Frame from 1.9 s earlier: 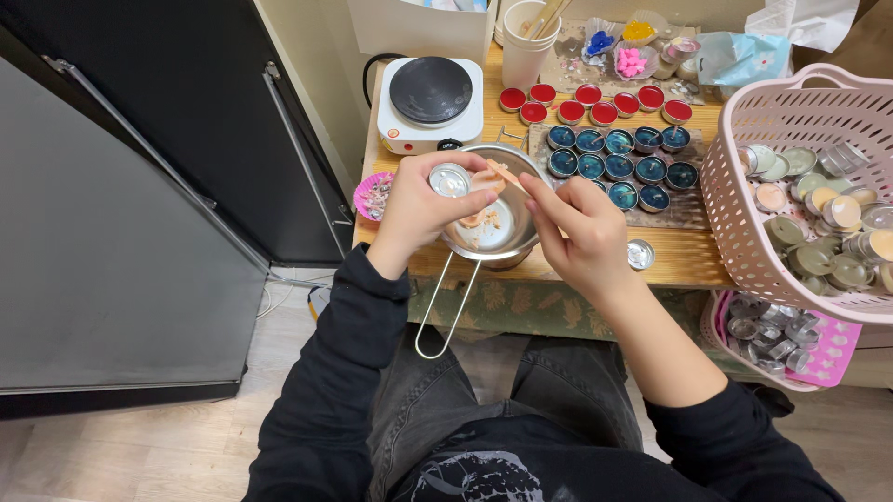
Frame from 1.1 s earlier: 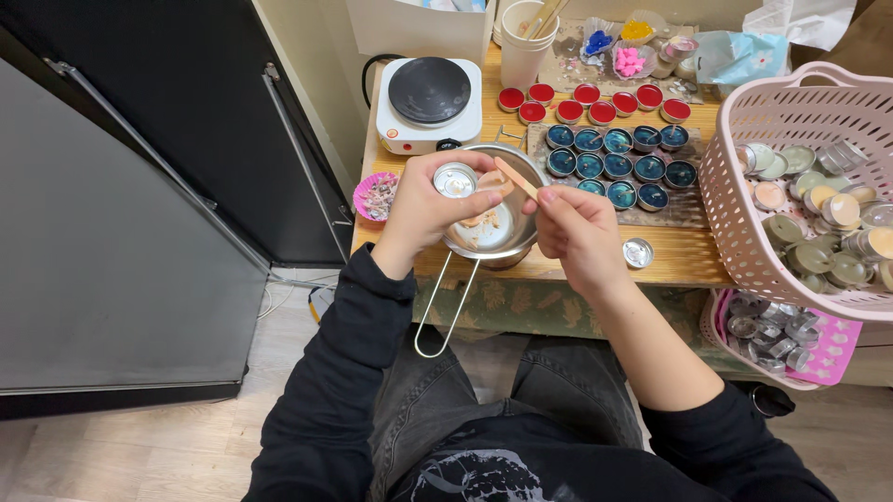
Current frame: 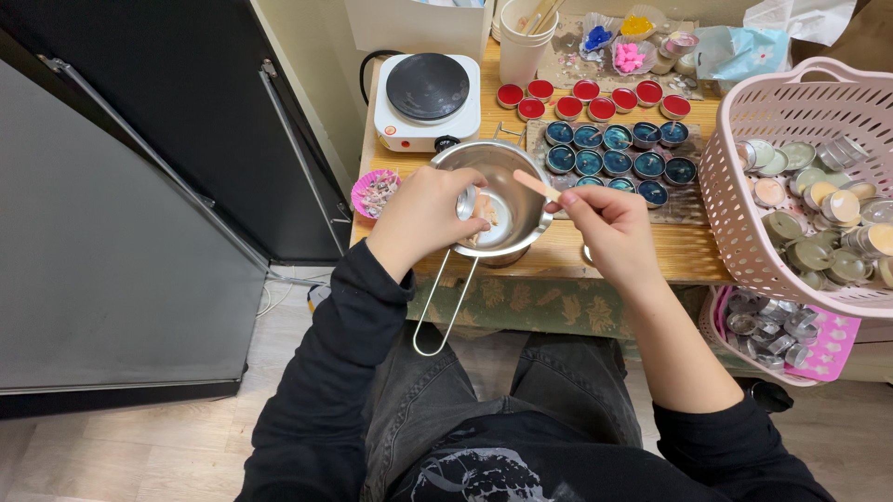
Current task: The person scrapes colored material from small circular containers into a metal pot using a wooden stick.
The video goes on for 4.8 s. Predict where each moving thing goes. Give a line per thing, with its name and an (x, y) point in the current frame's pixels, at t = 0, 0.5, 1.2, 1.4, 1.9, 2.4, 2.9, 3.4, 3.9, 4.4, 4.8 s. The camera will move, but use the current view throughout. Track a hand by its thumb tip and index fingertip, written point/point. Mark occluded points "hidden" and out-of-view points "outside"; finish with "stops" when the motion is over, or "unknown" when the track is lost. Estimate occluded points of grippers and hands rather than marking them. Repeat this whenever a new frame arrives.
wooden stick: (541, 188) (514, 213) (505, 208) (514, 201) (507, 207) (524, 188) (499, 195) (518, 207) (528, 175) (514, 188) (504, 174)
small metal tealight tin: (466, 202) (476, 195) (480, 194) (478, 195) (479, 195) (447, 184) (434, 191) (444, 190) (464, 193) (494, 209) (495, 190)
left hand: (486, 223)/(482, 185) (508, 217)/(492, 187) (503, 213)/(491, 182) (498, 209)/(492, 181) (498, 214)/(490, 183) (470, 205)/(458, 169) (458, 210)/(443, 171) (469, 210)/(452, 148) (477, 210)/(469, 164) (508, 235)/(495, 184) (492, 203)/(485, 199)
right hand: (568, 199)/(554, 209) (528, 221)/(527, 213) (525, 216)/(512, 216) (534, 210)/(522, 208) (523, 215)/(513, 216) (544, 197)/(535, 196) (505, 206)/(499, 193) (532, 221)/(524, 207) (544, 190)/(540, 193) (510, 204)/(508, 205) (514, 188)/(514, 186)

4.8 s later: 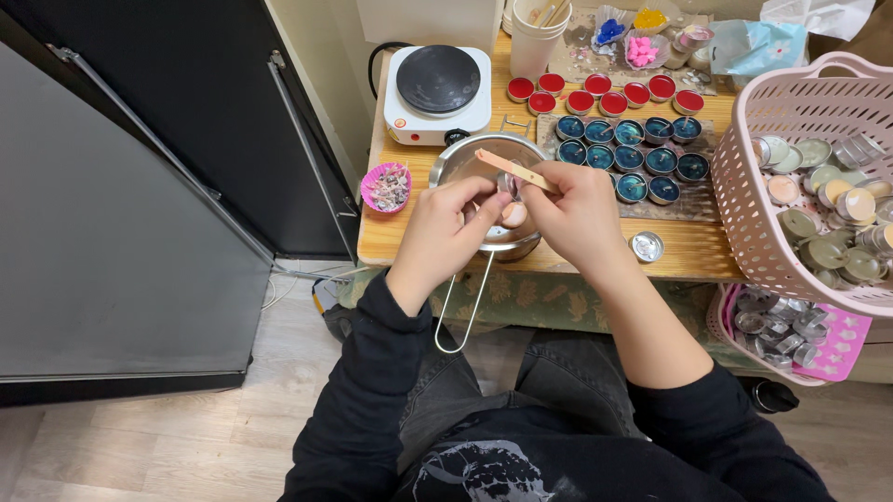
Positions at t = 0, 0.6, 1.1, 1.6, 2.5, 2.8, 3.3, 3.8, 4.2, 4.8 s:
wooden stick: (515, 170) (506, 163) (526, 147) (515, 151) (520, 158) (547, 138) (565, 146) (616, 148) (666, 205) (668, 206)
small metal tealight tin: (507, 185) (504, 170) (517, 164) (507, 167) (511, 169) (534, 171) (544, 170) (576, 170) (630, 221) (661, 221)
left hand: (504, 199)/(496, 195) (487, 180)/(490, 171) (488, 181)/(494, 174) (497, 188)/(494, 179) (491, 173)/(492, 174) (498, 180)/(475, 189) (492, 183)/(487, 169) (490, 215)/(478, 205) (617, 372)/(608, 350) (636, 276)/(638, 239)
right hand: (525, 184)/(525, 182) (518, 176)/(521, 186) (526, 161)/(531, 188) (519, 176)/(514, 201) (520, 178)/(518, 189) (527, 175)/(526, 191) (535, 172)/(538, 189) (585, 168)/(583, 172) (640, 221)/(659, 227) (651, 220)/(668, 229)

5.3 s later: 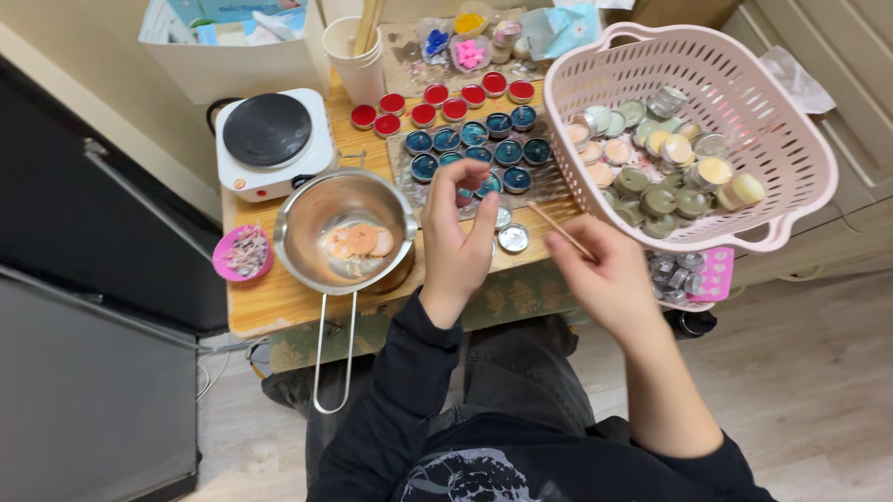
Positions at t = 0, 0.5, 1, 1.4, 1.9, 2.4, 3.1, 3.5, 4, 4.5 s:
wooden stick: (561, 231) (704, 154) (699, 143) (727, 131) (565, 150) (391, 179) (342, 167) (334, 163) (362, 160) (358, 169)
tealight tin with pale peach wax: hidden hidden hidden (636, 97) (517, 169) (373, 210) (349, 199) (343, 195) (337, 198) (325, 209)
left hand: (493, 195)/(482, 168) (610, 86)/(602, 72) (580, 128)/(585, 103) (646, 113)/(624, 89) (525, 196)/(500, 151) (388, 248)/(352, 206) (338, 211)/(323, 195) (333, 205)/(320, 187) (356, 222)/(314, 166) (349, 228)/(321, 178)
right hand: (551, 242)/(555, 245) (721, 176)/(694, 197) (719, 163)/(694, 186) (738, 157)/(709, 174) (551, 171)/(546, 161) (397, 207)/(396, 210) (378, 177)/(379, 205) (372, 178)/(384, 207) (370, 182)/(386, 205) (378, 181)/(371, 195)

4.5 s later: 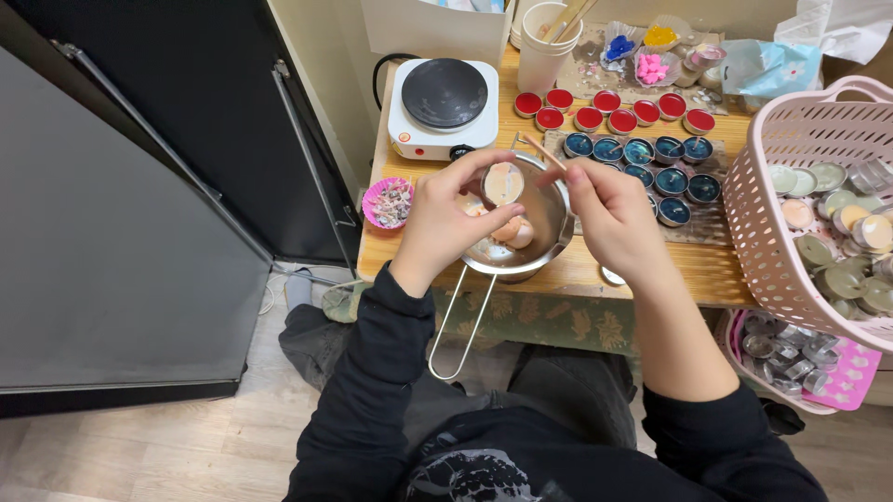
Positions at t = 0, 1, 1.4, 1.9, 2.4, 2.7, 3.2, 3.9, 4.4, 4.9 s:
wooden stick: (547, 155) (541, 196) (538, 199) (539, 198) (532, 199) (533, 196) (540, 191) (534, 194) stops
left hand: (519, 210)/(510, 154) (516, 206)/(514, 152) (507, 211)/(511, 161) (512, 215)/(512, 161) (506, 219)/(509, 167) (512, 221)/(516, 166) (507, 216)/(510, 166) (507, 221)/(508, 169) stops
right hand: (565, 173)/(545, 184) (556, 200)/(559, 191) (555, 205)/(555, 195) (553, 204)/(548, 201) (547, 205)/(541, 200) (550, 201)/(546, 194) (560, 197)/(556, 196) (548, 200)/(541, 205) (546, 202)/(536, 207) (543, 199)/(531, 206)

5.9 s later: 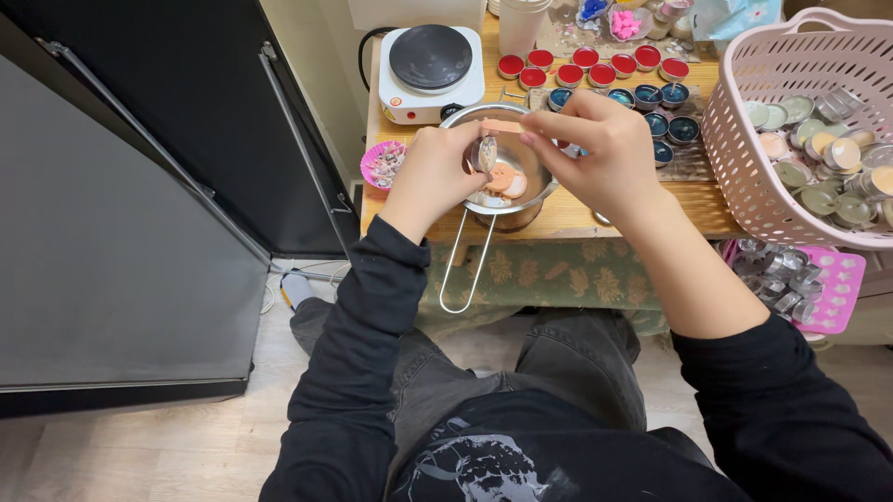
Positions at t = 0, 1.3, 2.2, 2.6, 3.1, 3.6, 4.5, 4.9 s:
wooden stick: (513, 128) (510, 159) (524, 139) (525, 145) (523, 153) (522, 161) (514, 170) (522, 165)
right hand: (527, 136)/(528, 122) (516, 165)/(518, 157) (538, 142)/(544, 141) (540, 148)/(541, 142) (537, 153)/(537, 149) (537, 163)/(533, 162) (527, 172)/(525, 170) (537, 165)/(533, 164)

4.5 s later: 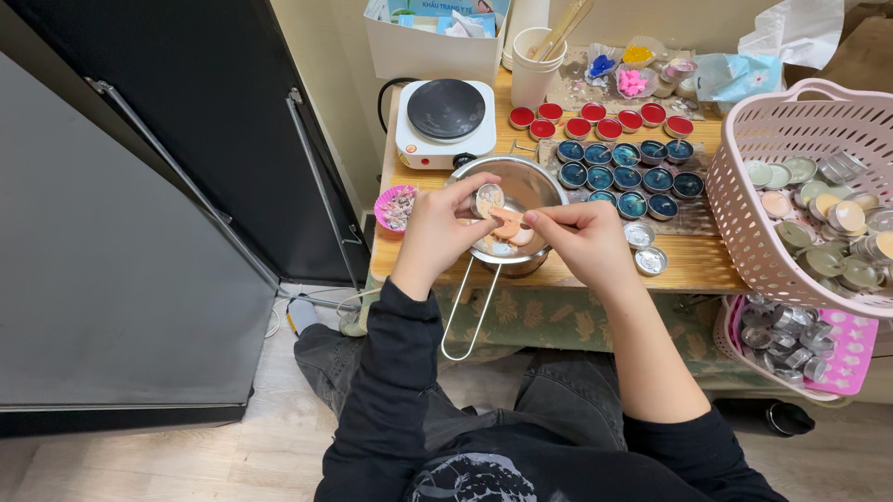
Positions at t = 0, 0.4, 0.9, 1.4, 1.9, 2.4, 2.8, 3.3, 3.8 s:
wooden stick: (519, 218) (527, 213) (523, 222) (513, 221) (528, 201) (521, 209) (529, 200) (525, 207) (517, 223)
tealight tin with pale peach wax: (488, 201) (485, 202) (492, 206) (509, 203) (493, 198) (489, 202) (489, 203) (485, 199) (482, 202)
left hand: (498, 220)/(496, 178) (499, 225)/(493, 181) (500, 230)/(501, 187) (515, 228)/(514, 187) (505, 218)/(499, 179) (501, 219)/(493, 184) (498, 221)/(493, 183) (492, 218)/(490, 179) (491, 216)/(486, 184)
right hand: (531, 220)/(530, 217) (541, 214)/(538, 212) (536, 226)/(535, 221) (532, 224)/(527, 222) (541, 208)/(541, 203) (531, 212)/(533, 209) (539, 206)/(540, 206) (536, 217)/(539, 215) (519, 236)/(519, 220)

